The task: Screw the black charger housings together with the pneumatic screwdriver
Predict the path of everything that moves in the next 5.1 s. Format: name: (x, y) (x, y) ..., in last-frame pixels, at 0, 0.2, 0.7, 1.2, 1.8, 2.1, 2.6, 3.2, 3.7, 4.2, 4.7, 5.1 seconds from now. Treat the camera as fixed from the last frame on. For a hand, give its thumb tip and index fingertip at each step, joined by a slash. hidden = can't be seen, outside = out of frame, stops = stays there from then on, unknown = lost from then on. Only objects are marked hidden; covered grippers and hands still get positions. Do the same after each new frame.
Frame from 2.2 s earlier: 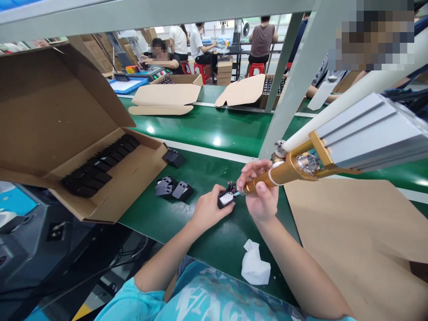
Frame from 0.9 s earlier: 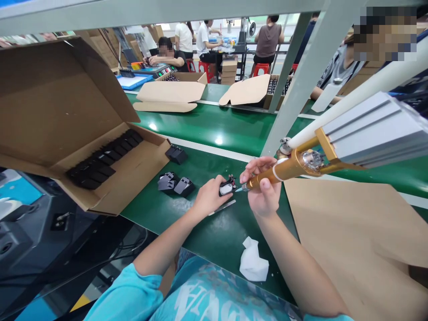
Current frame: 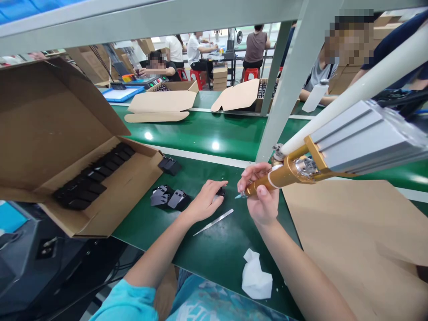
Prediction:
gold and silver pneumatic screwdriver: (316, 162) (316, 161) (317, 164) (315, 162) (308, 158) (307, 159) (312, 159) (312, 158) (319, 151) (311, 151) stops
black charger housing: (219, 191) (218, 194) (220, 196) (221, 197) (219, 194) (218, 193) (210, 187) (172, 166) (176, 166) (180, 165) (213, 194) (210, 160)
pair of black charger housings: (170, 166) (170, 166) (170, 166) (170, 166) (170, 166) (170, 166) (170, 166) hidden hidden (172, 162) (181, 203) (190, 168)
left hand: (221, 195)/(229, 184) (223, 196)/(227, 184) (225, 196)/(226, 189) (222, 202)/(226, 189) (223, 197)/(226, 189) (221, 195)/(227, 193) (213, 189)/(212, 170) (183, 168)/(170, 150) (185, 169)/(169, 150) (187, 167)/(176, 151) (176, 189)/(206, 149) (196, 162)/(200, 131)
right hand: (258, 187)/(255, 169) (259, 187)/(255, 169) (259, 185)/(255, 169) (259, 186)/(255, 170) (259, 182)/(256, 168) (259, 181)/(256, 168) (260, 181)/(258, 167) (262, 181)/(259, 167) (269, 171)/(281, 163) (267, 170)/(271, 165) (271, 169)/(274, 161) (272, 168)/(275, 161)

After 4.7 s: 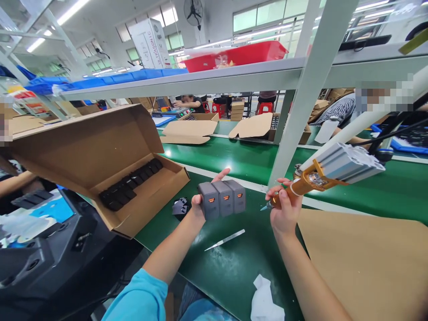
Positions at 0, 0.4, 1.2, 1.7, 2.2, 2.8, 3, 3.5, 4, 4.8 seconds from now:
black charger housing: (237, 196) (235, 175) (226, 165) (214, 165) stops
pair of black charger housings: (216, 200) (223, 178) (219, 165) (208, 162) stops
black charger housing: hidden hidden hidden (197, 209) (233, 211) (238, 212) (240, 212) (241, 217) (241, 217) (250, 221)
left hand: (204, 196)/(226, 169) (219, 178)/(222, 154) (228, 159)/(220, 151) (201, 215)/(201, 200) (236, 218)/(238, 196) (236, 210)/(238, 202) (241, 216)/(242, 205) (245, 223)/(243, 211) (245, 224)/(244, 212) (256, 228)/(253, 215)
right hand: (281, 190)/(285, 184) (282, 189)/(285, 184) (283, 190)/(288, 184) (281, 190)/(285, 183) (274, 192)/(279, 186) (271, 194)/(278, 188) (272, 194)/(281, 186) (270, 199)/(273, 189) (272, 198)/(274, 191) (270, 201)/(272, 188)

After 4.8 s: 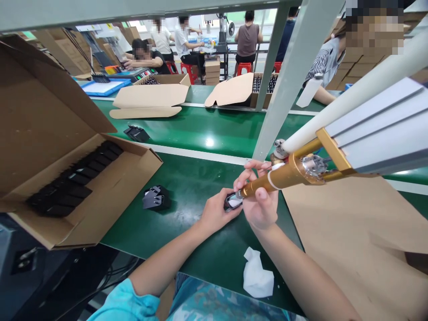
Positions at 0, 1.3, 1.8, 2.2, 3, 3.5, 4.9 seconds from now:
gold and silver pneumatic screwdriver: (328, 160) (325, 158) (319, 156) (321, 157) (321, 157) (317, 156) (314, 150)
black charger housing: (233, 202) (219, 193) (220, 197) (224, 197) (218, 200) (222, 200) (154, 170)
left hand: (240, 207)/(236, 194) (222, 192)/(228, 184) (223, 195)/(227, 185) (224, 194)/(227, 189) (225, 194)/(229, 187) (221, 194)/(228, 186) (170, 173)/(158, 160)
right hand: (257, 189)/(259, 170) (264, 186)/(264, 168) (262, 184)/(265, 165) (262, 183)/(265, 164) (263, 182)/(264, 162) (263, 182)/(263, 170) (263, 177)/(268, 157)

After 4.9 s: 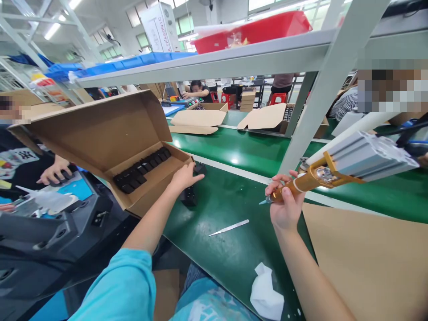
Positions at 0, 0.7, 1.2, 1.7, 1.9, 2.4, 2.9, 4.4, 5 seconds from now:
gold and silver pneumatic screwdriver: (332, 170) (338, 169) (333, 172) (328, 174) (341, 173) stops
black charger housing: (189, 195) (232, 189) (236, 194) (240, 198) (241, 200) (246, 207) (247, 208) (256, 211) (245, 206)
left hand: (204, 176)/(196, 165) (234, 194)/(230, 191) unknown

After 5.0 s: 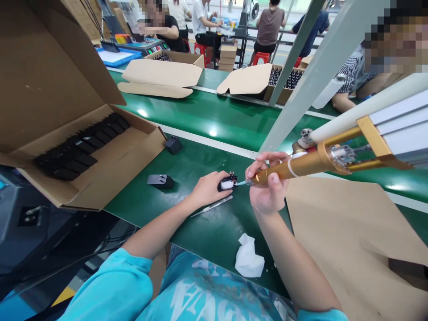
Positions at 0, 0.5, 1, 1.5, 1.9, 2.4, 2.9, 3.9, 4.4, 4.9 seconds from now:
gold and silver pneumatic screwdriver: (361, 150) (358, 150) (350, 150) (348, 150) (349, 149) (341, 145) (341, 147) (339, 148) (340, 149) (341, 152)
black charger housing: (227, 184) (227, 180) (225, 182) (224, 185) (222, 180) (187, 148) (181, 149) stops
black charger housing: (160, 181) (160, 181) (160, 181) (160, 181) (160, 181) (160, 181) (160, 181) (223, 180) (223, 183) (227, 184)
left hand: (230, 191)/(230, 178) (229, 181)/(238, 175) (229, 185)/(235, 171) (230, 187)/(230, 178) (225, 175)/(227, 164) (196, 155)/(193, 145) (172, 177)/(175, 160) (223, 175)/(224, 168) (225, 192)/(229, 179) (228, 191)/(229, 180)
right hand: (271, 173)/(273, 156) (272, 172)/(274, 155) (272, 171)/(276, 155) (272, 170)/(276, 155) (274, 169)/(281, 152) (273, 166)/(284, 148) (273, 167)/(283, 148) (272, 167)/(281, 149) (269, 170)/(276, 151) (269, 172)/(270, 161)

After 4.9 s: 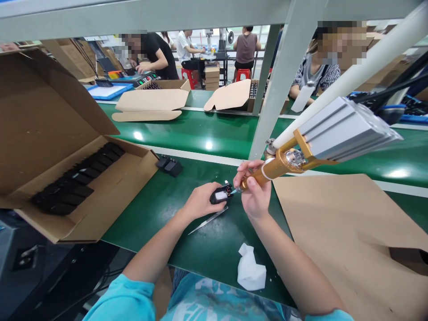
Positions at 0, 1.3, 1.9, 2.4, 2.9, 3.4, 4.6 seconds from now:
gold and silver pneumatic screwdriver: (303, 152) (299, 155) (299, 154) (301, 151) (298, 151) (298, 151) (294, 147)
black charger housing: (221, 194) (230, 199) (230, 196) (216, 186) (218, 190) (219, 192) (174, 167)
left hand: (223, 202)/(222, 191) (237, 205)/(231, 194) (235, 202)/(234, 187) (223, 190)/(223, 179) (221, 193)/(228, 184) (225, 195)/(228, 187) (177, 160)/(177, 151)
right hand: (249, 178)/(250, 168) (246, 182)/(246, 169) (247, 181)/(248, 166) (251, 176)/(253, 161) (250, 176)/(254, 160) (250, 175)/(253, 160) (256, 167)/(264, 152)

